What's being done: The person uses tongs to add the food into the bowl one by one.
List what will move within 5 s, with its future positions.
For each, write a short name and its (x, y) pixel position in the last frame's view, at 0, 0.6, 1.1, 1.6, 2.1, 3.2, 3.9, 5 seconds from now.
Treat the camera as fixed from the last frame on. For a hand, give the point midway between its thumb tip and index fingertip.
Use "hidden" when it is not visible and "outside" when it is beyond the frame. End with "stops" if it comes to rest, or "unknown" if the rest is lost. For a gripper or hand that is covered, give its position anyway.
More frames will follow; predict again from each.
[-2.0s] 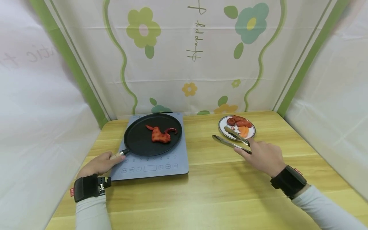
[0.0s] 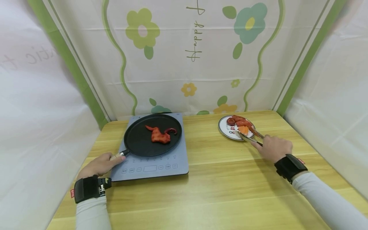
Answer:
metal tongs: (253, 137) (251, 136) (245, 134) (244, 133) (242, 133) (239, 130) (233, 129) (222, 128)
orange salmon slice: (243, 130) (243, 130) (240, 129) (239, 129) (235, 129) (229, 128) (223, 128) (211, 126)
right hand: (263, 148) (259, 146) (254, 145) (254, 143) (253, 142) (247, 139) (241, 138) (228, 138)

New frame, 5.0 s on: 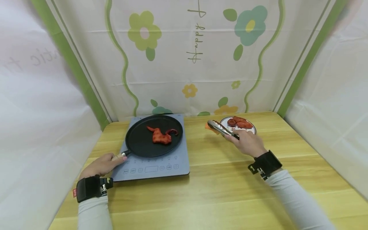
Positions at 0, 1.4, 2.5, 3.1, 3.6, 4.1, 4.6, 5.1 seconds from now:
metal tongs: (223, 129) (189, 124) (169, 136) (166, 144) (165, 145) (165, 144) (169, 141) (179, 132)
orange salmon slice: (212, 127) (177, 122) (156, 137) (155, 144) (154, 146) stops
right hand: (229, 139) (196, 135) (177, 145) (175, 151) (174, 152) (174, 149) (178, 149) (187, 140)

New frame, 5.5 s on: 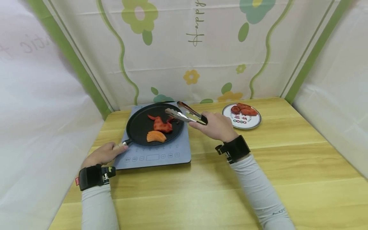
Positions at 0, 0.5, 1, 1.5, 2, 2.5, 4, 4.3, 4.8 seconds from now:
metal tongs: (187, 114) (198, 111) (210, 111) (219, 112) (226, 111) (232, 111) (238, 114) stops
right hand: (196, 124) (205, 119) (216, 116) (226, 118) (233, 120) (238, 118) (245, 122) stops

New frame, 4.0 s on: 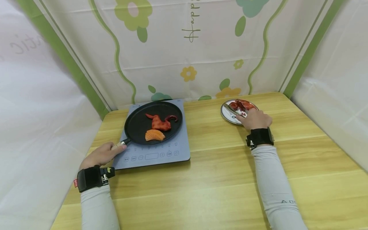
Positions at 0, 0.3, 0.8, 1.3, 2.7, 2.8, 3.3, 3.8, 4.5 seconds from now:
metal tongs: (236, 111) (236, 111) (236, 111) (236, 111) (232, 107) (231, 106) (227, 105) (223, 105) (213, 104)
small round red food piece: (233, 106) (233, 106) (232, 107) (231, 107) (226, 101) (226, 101) (221, 100) (216, 100) (206, 97)
right hand: (244, 119) (243, 120) (243, 119) (243, 119) (237, 115) (237, 114) (233, 112) (229, 114) (219, 112)

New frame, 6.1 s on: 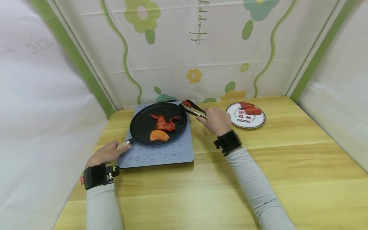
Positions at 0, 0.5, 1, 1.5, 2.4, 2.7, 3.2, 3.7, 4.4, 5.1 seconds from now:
metal tongs: (194, 109) (188, 111) (184, 112) (182, 112) (184, 111) (188, 112) (193, 111) (205, 106) (217, 105) (228, 102)
small round red food piece: (186, 104) (180, 106) (176, 107) (174, 108) stops
right hand: (201, 118) (195, 119) (191, 118) (189, 118) (192, 118) (196, 119) (201, 118) (212, 115) (224, 113) (235, 112)

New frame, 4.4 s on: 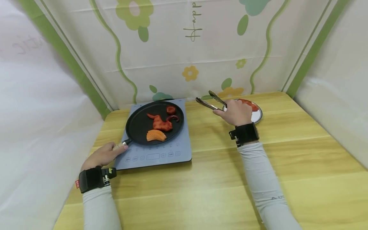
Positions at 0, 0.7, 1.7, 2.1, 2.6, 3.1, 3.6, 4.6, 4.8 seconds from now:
metal tongs: (214, 102) (224, 100) (254, 105) (257, 109) (254, 114) (252, 113) (249, 109) (239, 106) (238, 105)
oblong reddish-brown meat piece: (250, 105) (250, 105) (250, 105) (250, 105) (246, 107) (241, 107) (239, 107) (232, 106) (231, 105)
right hand: (221, 111) (231, 109) (260, 114) (266, 115) (261, 121) (257, 120) (257, 113) (246, 111) (244, 110)

